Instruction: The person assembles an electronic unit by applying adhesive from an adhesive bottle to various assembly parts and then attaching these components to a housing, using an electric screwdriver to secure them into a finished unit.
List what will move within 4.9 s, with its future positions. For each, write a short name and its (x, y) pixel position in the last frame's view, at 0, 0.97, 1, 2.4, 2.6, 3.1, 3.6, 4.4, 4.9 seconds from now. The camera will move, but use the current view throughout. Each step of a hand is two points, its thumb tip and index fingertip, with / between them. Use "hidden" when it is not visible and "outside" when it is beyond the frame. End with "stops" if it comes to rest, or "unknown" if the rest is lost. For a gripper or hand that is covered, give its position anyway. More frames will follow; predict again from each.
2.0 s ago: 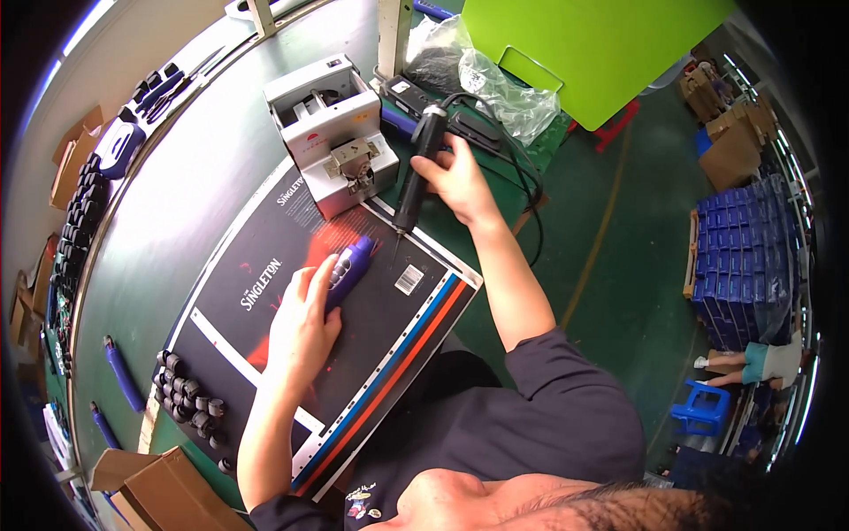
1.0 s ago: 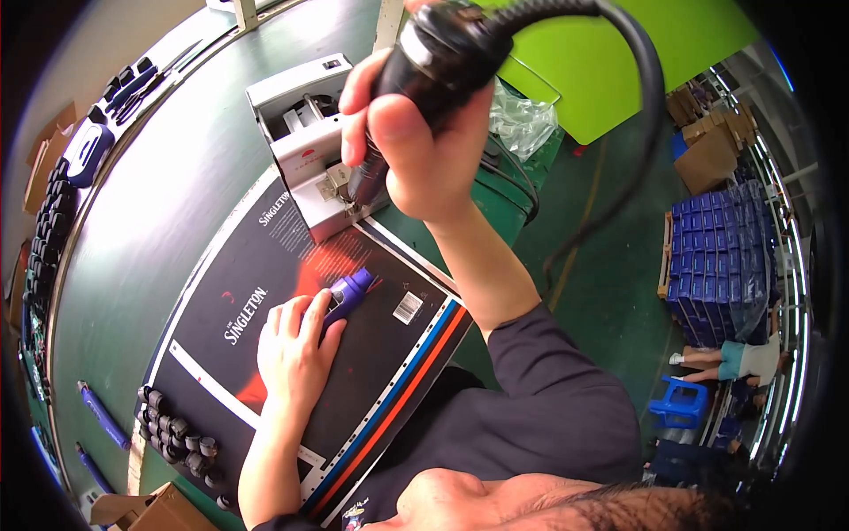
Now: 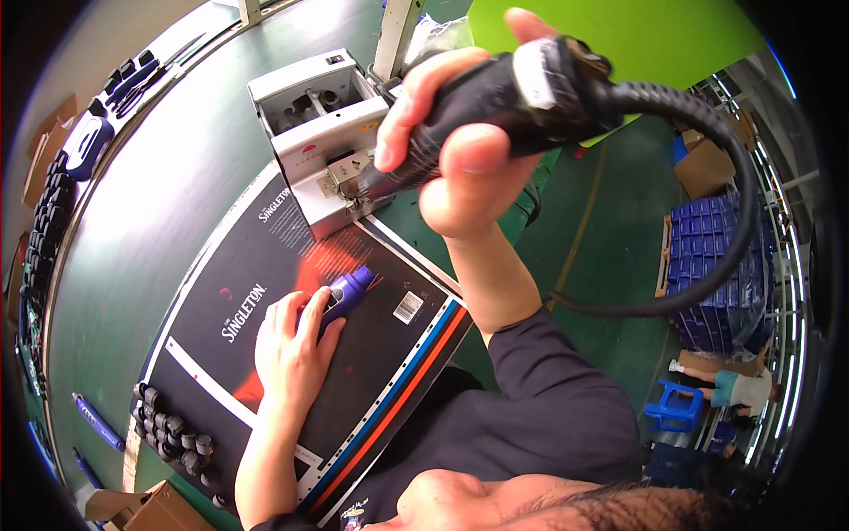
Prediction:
black corded electric screwdriver: (484, 113) (492, 187) (494, 188) (437, 165) (471, 155) (420, 159) (417, 175) stops
blue cylindrical housing: (334, 300) (320, 302) (318, 303) (302, 328) (167, 368) (122, 381) (217, 378) (258, 363) (256, 365)
small black and grey cap: hidden hidden hidden hidden hidden hidden (255, 362) (285, 326) (288, 332)
left hand: (336, 322)/(324, 292) (328, 317)/(311, 280) (327, 317)/(307, 281) (306, 343)/(285, 305) (187, 374)/(161, 363) (141, 376)/(131, 383) (242, 378)/(220, 330) (269, 367)/(246, 323) (263, 373)/(246, 324)
right hand: (447, 135)/(509, 11) (519, 267)/(493, 43) (523, 269)/(495, 45) (516, 130)/(442, 62) (483, 95)/(453, 94) (424, 150)/(440, 126) (300, 348)/(259, 318) (300, 341)/(283, 308) (301, 348)/(293, 315)

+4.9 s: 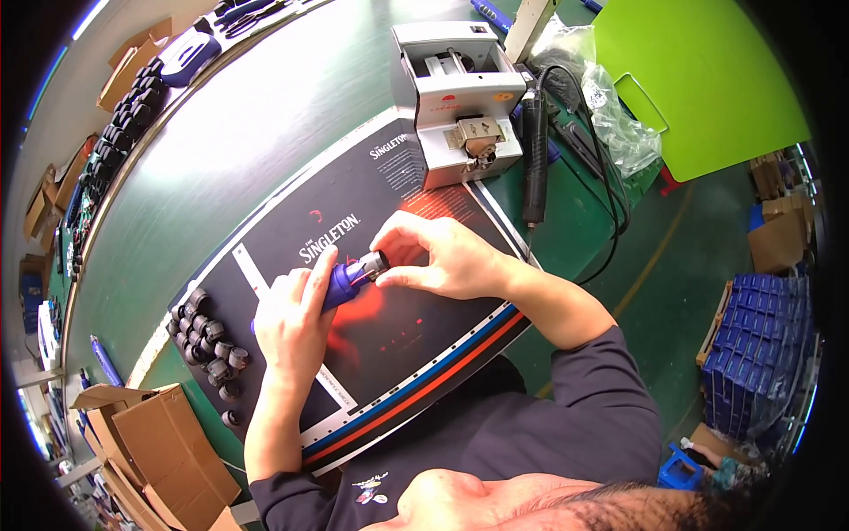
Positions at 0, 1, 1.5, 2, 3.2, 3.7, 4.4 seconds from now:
black corded electric screwdriver: (533, 155) (533, 155) (533, 155) hidden (593, 153) (661, 112) (580, 66)
blue cylindrical housing: (325, 292) (372, 330) (139, 219) (147, 265) stops
blue cylindrical housing: hidden (499, 8) (507, 19) (510, 23) (416, 254) stops
small black and grey cap: (373, 265) (413, 316) (139, 184) (143, 222) stops
left hand: (327, 303)/(330, 248) (399, 336)/(383, 304) (145, 223)/(129, 214) (139, 256)/(109, 243) (405, 280)/(413, 236) (401, 278)/(403, 230) (403, 275)/(406, 231)
right hand: (382, 284)/(383, 251) (395, 266)/(348, 268) (464, 3)/outside (505, 38)/(508, 32) (614, 130)/(579, 109) (717, 146)/(655, 29) (590, 65)/(581, 15)

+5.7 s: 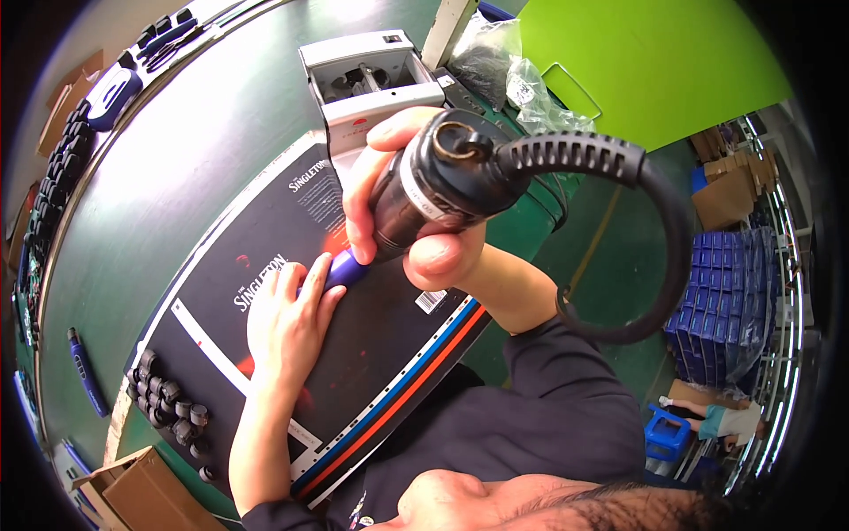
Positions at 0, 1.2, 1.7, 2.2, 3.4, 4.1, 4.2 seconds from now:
black corded electric screwdriver: (431, 179) (452, 188) stops
blue cylindrical housing: (329, 276) (146, 325) (236, 323) (254, 336) (256, 338) (266, 344) (292, 351)
small black and grey cap: hidden (181, 335) (298, 307) (297, 298) (300, 308) (312, 319) (343, 326)
left hand: (340, 291)/(324, 258) (177, 326)/(165, 325) (253, 330)/(248, 316) (276, 345)/(247, 309) (271, 345)/(247, 311) (289, 352)/(267, 310) (308, 365)/(290, 327)
right hand: (450, 276)/(370, 108) (445, 144)/(464, 126) (315, 320)/(291, 288) (316, 310)/(300, 283) (318, 321)/(309, 290) (328, 332)/(314, 295) (323, 324)/(290, 280)

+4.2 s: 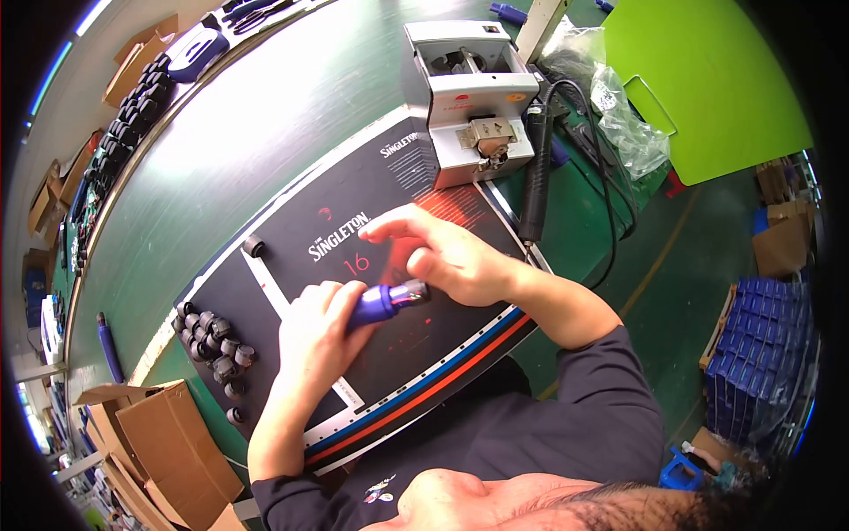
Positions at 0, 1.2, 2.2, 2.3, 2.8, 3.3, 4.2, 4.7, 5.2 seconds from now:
black corded electric screwdriver: (537, 173) (537, 173) (537, 173) (537, 173) (537, 173) (537, 173) (546, 157) (558, 135) (611, 110)
blue cylindrical housing: (358, 309) (137, 239) (144, 309) stops
blue cylindrical housing: (509, 15) (509, 15) (478, 25) (472, 28) outside (402, 271) (399, 252) (401, 253) (409, 248)
small black and grey cap: (415, 292) (139, 204) (127, 276) (127, 276) (127, 276) (127, 276) hidden hidden hidden
left hand: (371, 325)/(362, 285) (154, 245)/(140, 234) (374, 298)/(361, 246) (375, 298)/(364, 248) (346, 254)/(306, 197) (392, 295)/(394, 255) (384, 272)/(383, 233) (396, 275)/(385, 235) (403, 272)/(392, 232)
right hand: (405, 279)/(375, 237) (473, 196)/(413, 179) (475, 10)/outside (488, 29)/(490, 17) (451, 5)/outside (553, 166)/(582, 158) unknown

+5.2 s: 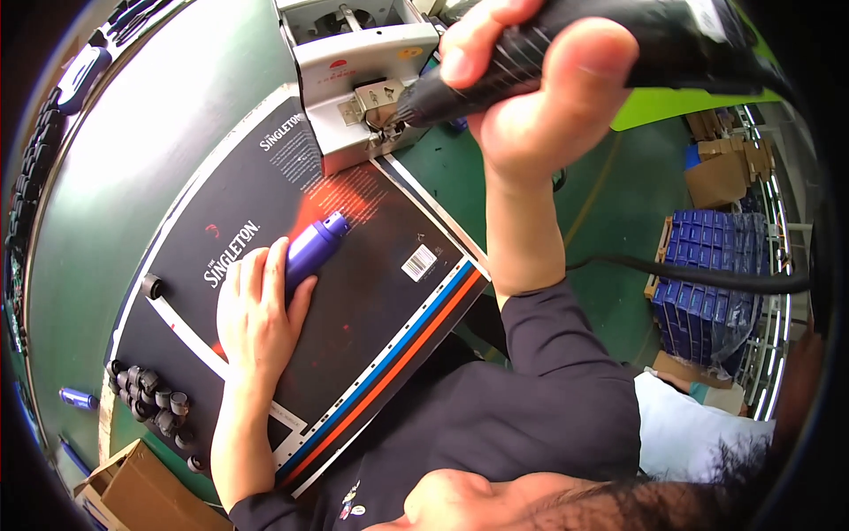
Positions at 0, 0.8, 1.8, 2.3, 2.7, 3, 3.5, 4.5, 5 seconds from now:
black corded electric screwdriver: (557, 56) (424, 167) (366, 283) (368, 249) (378, 265) (349, 225) (503, 79) (437, 105) (432, 134)
blue cylindrical housing: (302, 255) (298, 256) (288, 275) (284, 268) (282, 271) (278, 271) (281, 272) (132, 281) (223, 358)
small black and grey cap: (151, 285) (151, 285) (151, 285) (151, 285) (151, 285) (151, 285) (151, 285) (163, 280) (258, 342)
left hand: (304, 281)/(281, 240) (300, 287)/(280, 236) (300, 295)/(274, 248) (290, 279)/(267, 243) (296, 280)/(269, 241) (298, 280)/(271, 246) (302, 292)/(270, 245) (164, 281)/(149, 280) (238, 345)/(227, 308)
right hand: (585, 19)/outside (457, 122)/(430, 67) (533, 325)/outside (490, 397)/(418, 13) (409, 392)/(320, 118) (327, 379)/(261, 168) (563, 70)/outside (440, 62)/(443, 36) (281, 354)/(245, 320)

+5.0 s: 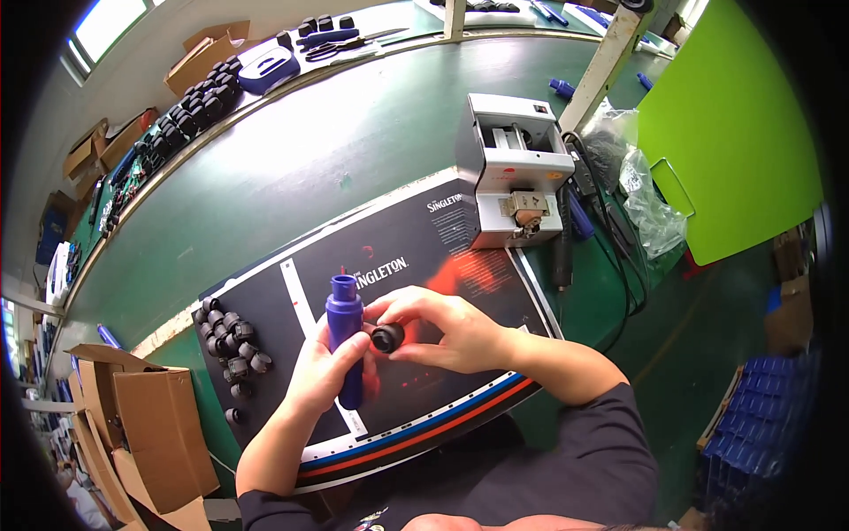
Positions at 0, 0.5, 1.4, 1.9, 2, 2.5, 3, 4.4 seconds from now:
blue cylindrical housing: (346, 339) (345, 333) (339, 345) (395, 368) (401, 371) (402, 369) (296, 285) (162, 283)
small black and grey cap: (386, 337) (397, 310) (404, 321) hidden hidden hidden (316, 238) (153, 250)
left hand: (362, 337)/(360, 309) (364, 343)/(352, 300) (399, 333)/(377, 297) (443, 369)/(424, 337) (445, 371)/(428, 341) (442, 365)/(421, 338) (338, 276)/(311, 246) (421, 340)/(395, 294)
right hand: (397, 355)/(386, 316) (403, 334)/(394, 299) (434, 317)/(425, 287) (460, 278)/(409, 282) (462, 284)/(414, 288) (451, 269)/(409, 291) (469, 240)/(424, 247) (456, 253)/(420, 255)

